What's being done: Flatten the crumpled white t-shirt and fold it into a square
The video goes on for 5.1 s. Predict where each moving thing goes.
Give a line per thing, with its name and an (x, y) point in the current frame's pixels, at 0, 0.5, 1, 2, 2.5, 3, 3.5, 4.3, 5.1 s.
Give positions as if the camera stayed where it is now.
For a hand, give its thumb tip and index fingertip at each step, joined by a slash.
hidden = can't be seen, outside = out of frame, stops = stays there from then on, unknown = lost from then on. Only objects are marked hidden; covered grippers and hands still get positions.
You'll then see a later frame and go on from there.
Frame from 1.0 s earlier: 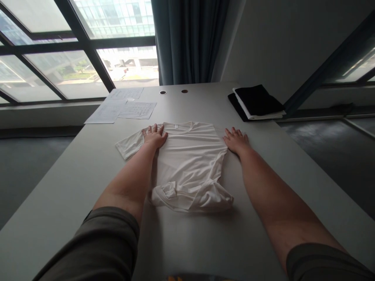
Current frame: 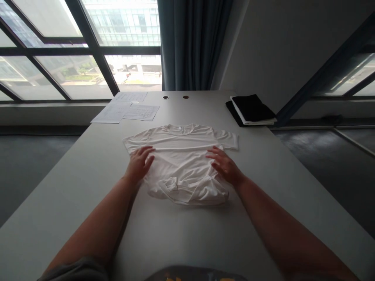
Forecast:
white t-shirt: (183, 160) (183, 163) (183, 172) (181, 186) (184, 183) (186, 188) (182, 183) (183, 163) (181, 170)
left hand: (152, 157)/(155, 151) (157, 198)/(162, 193) (152, 205)/(157, 206) (156, 203)/(158, 191) (152, 206)/(156, 190) (149, 181)/(152, 171) (143, 155)/(140, 147) (141, 139)/(137, 134) (139, 212)/(142, 207)
right hand: (211, 165)/(205, 158) (218, 199)/(218, 202) (222, 222)/(224, 222) (217, 208)/(212, 200) (231, 212)/(229, 211) (228, 179)/(223, 173) (221, 157)/(221, 149) (219, 140)/(218, 135) (223, 216)/(222, 214)

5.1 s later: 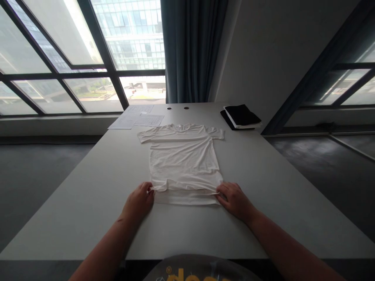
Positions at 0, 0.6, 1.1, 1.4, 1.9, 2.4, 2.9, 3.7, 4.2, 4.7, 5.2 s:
white t-shirt: (183, 160) (184, 164) (185, 165) (184, 165) (184, 166) (184, 170) (184, 170) (184, 171) (183, 174) stops
left hand: (151, 192)/(153, 189) (132, 206)/(135, 198) (138, 201)/(137, 205) (130, 210)/(131, 205) (129, 214)/(130, 216) (139, 210)/(136, 211) (179, 167)/(177, 159) (161, 169)/(158, 161) (156, 176)/(154, 166) (158, 162)/(159, 155) (149, 166)/(151, 160)
right hand: (218, 195)/(218, 194) (243, 201)/(239, 200) (241, 202)/(234, 195) (236, 201)/(233, 193) (240, 211)/(233, 206) (236, 200)/(231, 199) (191, 172)/(192, 160) (206, 170)/(208, 160) (209, 175)/(207, 165) (215, 153)/(217, 147) (219, 149)/(220, 146)

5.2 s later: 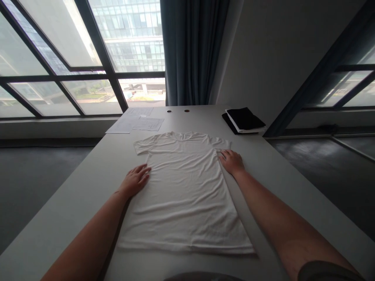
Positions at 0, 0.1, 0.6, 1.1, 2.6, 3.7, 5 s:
white t-shirt: (185, 184) (185, 184) (183, 184) (183, 182) (181, 176) (183, 184) (183, 185)
left hand: (148, 174)/(150, 168) (146, 169)/(148, 163) (145, 153)/(144, 146) (144, 151)/(144, 146) (169, 226)/(176, 204) (165, 233)/(172, 214) (181, 169)/(176, 159)
right hand: (222, 156)/(222, 152) (222, 156)/(223, 154) (219, 151)/(220, 146) (215, 146)/(216, 142) (207, 219)/(199, 200) (216, 229)/(210, 208) (189, 166)/(192, 155)

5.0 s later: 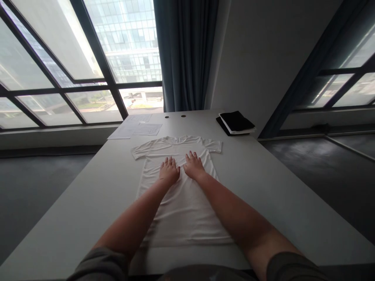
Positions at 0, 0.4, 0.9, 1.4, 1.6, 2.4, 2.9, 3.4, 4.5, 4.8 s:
left hand: (178, 169)/(173, 161) (175, 164)/(171, 159) (169, 161)/(164, 155) (160, 159)/(157, 153) (155, 159)/(152, 153) (139, 153)/(135, 151) (137, 154)/(135, 150) (138, 150)/(135, 144) (164, 148)/(158, 145) (159, 145)/(155, 143)
right hand: (185, 166)/(187, 156) (190, 163)/(195, 155) (194, 161)/(201, 154) unknown

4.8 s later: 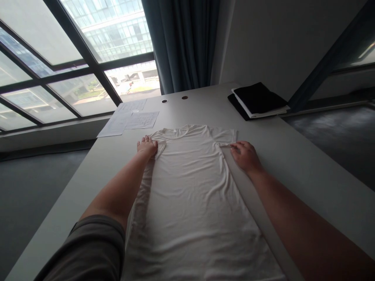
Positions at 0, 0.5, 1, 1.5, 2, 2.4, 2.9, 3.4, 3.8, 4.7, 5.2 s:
white t-shirt: (187, 189) (187, 189) (187, 189) (188, 188) (189, 187) (188, 188) (189, 188) (187, 189) (188, 190) (185, 197) (186, 194)
left hand: (156, 141)/(150, 138) (150, 141)/(142, 138) (153, 142)/(146, 137) (162, 147)/(159, 139) (166, 149)/(161, 139) (157, 150)/(155, 144) (158, 151)/(155, 144) (167, 149)/(160, 142) (167, 188)/(164, 174) (169, 212)/(169, 193) (185, 182)/(184, 168)
right hand: (232, 149)/(230, 145) (230, 151)/(230, 145) (217, 153)/(217, 143) (216, 153)/(218, 143) (217, 152)/(218, 142) (216, 152)/(218, 142) (217, 151)/(218, 142) (218, 151)/(218, 142) (218, 150)/(219, 141) (209, 185)/(204, 170) (202, 136)/(205, 130)

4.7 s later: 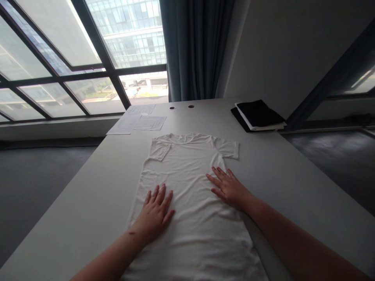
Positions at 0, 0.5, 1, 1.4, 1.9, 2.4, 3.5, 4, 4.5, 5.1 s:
left hand: (172, 210)/(173, 191) (189, 182)/(188, 170) unknown
right hand: (211, 187)/(207, 174) (207, 143)/(209, 137) (206, 143)/(209, 137) (211, 145)/(214, 139) (228, 143)/(229, 142) (236, 145)/(242, 145) (232, 141)/(227, 135) (226, 142)/(226, 138) (234, 145)/(237, 137) (234, 147)/(233, 137)

